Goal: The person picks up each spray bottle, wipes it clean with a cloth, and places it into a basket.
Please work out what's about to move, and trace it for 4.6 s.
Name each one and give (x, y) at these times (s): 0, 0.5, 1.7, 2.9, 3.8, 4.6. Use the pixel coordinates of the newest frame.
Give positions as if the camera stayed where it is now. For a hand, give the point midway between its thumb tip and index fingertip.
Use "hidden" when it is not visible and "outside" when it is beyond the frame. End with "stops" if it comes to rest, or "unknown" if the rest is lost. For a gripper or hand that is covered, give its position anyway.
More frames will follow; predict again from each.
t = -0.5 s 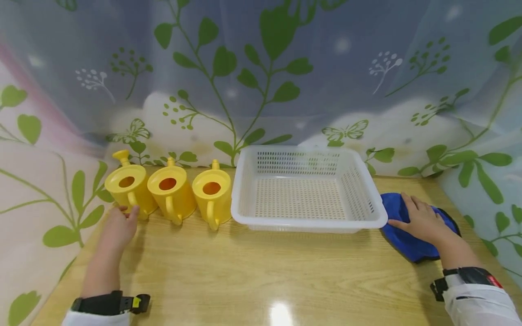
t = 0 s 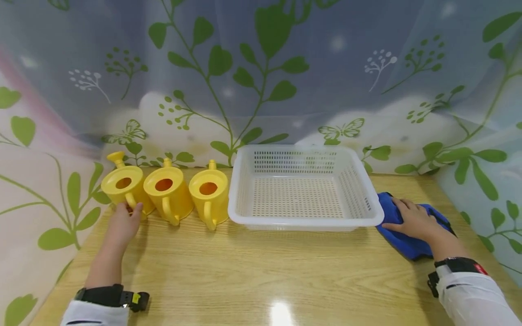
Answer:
yellow plastic watering can: (128, 190) (128, 191) (124, 196) (142, 161) (266, 194) (305, 210)
blue cleaning cloth: (413, 226) (413, 227) (422, 219) (413, 187) (365, 199) (334, 213)
left hand: (141, 201) (139, 203) (119, 197) (116, 178) (233, 185) (271, 192)
right hand: (380, 209) (379, 210) (415, 196) (417, 172) (368, 187) (322, 202)

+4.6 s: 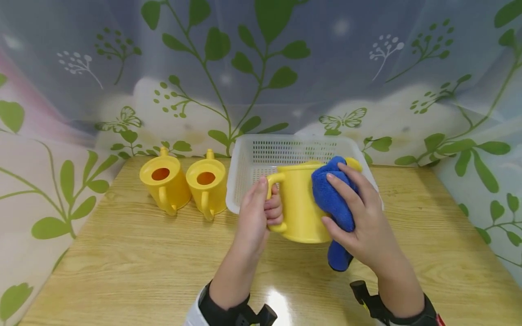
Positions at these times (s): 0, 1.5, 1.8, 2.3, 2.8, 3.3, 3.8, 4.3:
yellow plastic watering can: (305, 204) (297, 202) (291, 192) (295, 196) (300, 203) (297, 198) stops
blue cleaning cloth: (336, 208) (333, 219) (330, 238) (334, 231) (329, 211) (334, 225) (342, 252) (338, 233)
left hand: (270, 184) (267, 183) (260, 181) (264, 182) (270, 187) (266, 186) stops
right hand: (322, 196) (284, 205) (281, 218) (286, 209) (288, 185) (288, 203) (289, 229) (289, 211)

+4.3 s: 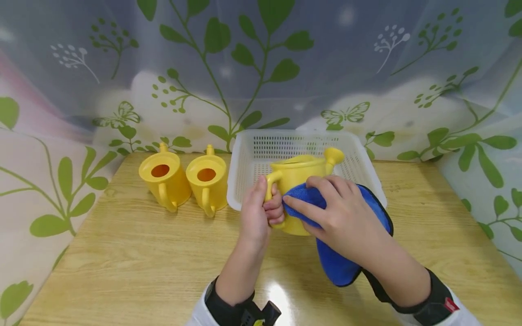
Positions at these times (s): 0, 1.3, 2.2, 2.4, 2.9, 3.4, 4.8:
yellow plastic watering can: (302, 194) (300, 190) (300, 197) (297, 193) (293, 188) stops
blue cleaning cloth: (342, 231) (340, 237) (333, 208) (334, 218) (340, 233) (331, 213) (338, 222)
left hand: (267, 184) (261, 181) (264, 182) (261, 181) (254, 178) (254, 178) (248, 177)
right hand: (292, 208) (294, 221) (296, 180) (295, 194) (300, 222) (298, 192) (308, 206)

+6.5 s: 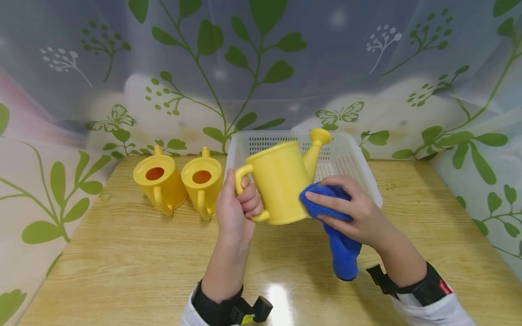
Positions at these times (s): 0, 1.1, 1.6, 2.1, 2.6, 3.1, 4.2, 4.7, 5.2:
yellow plastic watering can: (282, 184) (287, 188) (282, 183) (285, 184) (293, 190) (286, 184) (294, 187) stops
blue cleaning cloth: (338, 226) (330, 201) (336, 226) (333, 213) (334, 194) (331, 208) (336, 195) (340, 187) (339, 206)
left hand: (238, 177) (244, 180) (236, 179) (241, 178) (249, 182) (239, 180) (245, 183) stops
right hand: (311, 207) (308, 165) (313, 191) (312, 173) (314, 150) (312, 168) (315, 157) (320, 150) (316, 167)

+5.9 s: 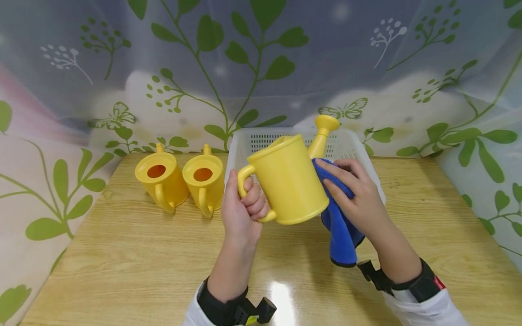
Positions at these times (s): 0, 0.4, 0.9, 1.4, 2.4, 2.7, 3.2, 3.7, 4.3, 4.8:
yellow plastic watering can: (290, 180) (290, 179) (293, 183) (288, 178) (274, 175) (270, 174) (270, 169) (270, 168) (273, 162) (276, 161)
blue cleaning cloth: (340, 213) (338, 194) (342, 187) (336, 205) (374, 217) (380, 214) (379, 213) (377, 211) (374, 212) (373, 213)
left hand: (239, 179) (240, 180) (242, 181) (237, 181) (233, 178) (237, 177) (258, 185) (268, 191) (264, 181) (261, 178)
right hand: (318, 172) (317, 155) (325, 146) (317, 164) (364, 169) (377, 164) (373, 164) (371, 164) (367, 163) (364, 164)

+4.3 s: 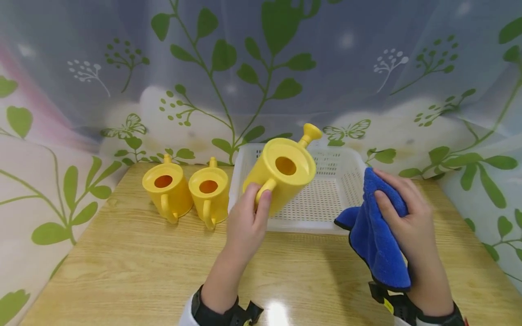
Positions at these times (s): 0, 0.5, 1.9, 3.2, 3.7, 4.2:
yellow plastic watering can: (280, 176) (282, 175) (284, 191) (285, 196) (286, 193) (295, 210)
blue cleaning cloth: (378, 229) (376, 230) (379, 206) (356, 206) (378, 221) (337, 206)
left hand: (270, 193) (267, 191) (288, 219) (290, 221) (292, 222) (303, 234)
right hand: (370, 181) (368, 181) (306, 201) (290, 205) (307, 213) (282, 187)

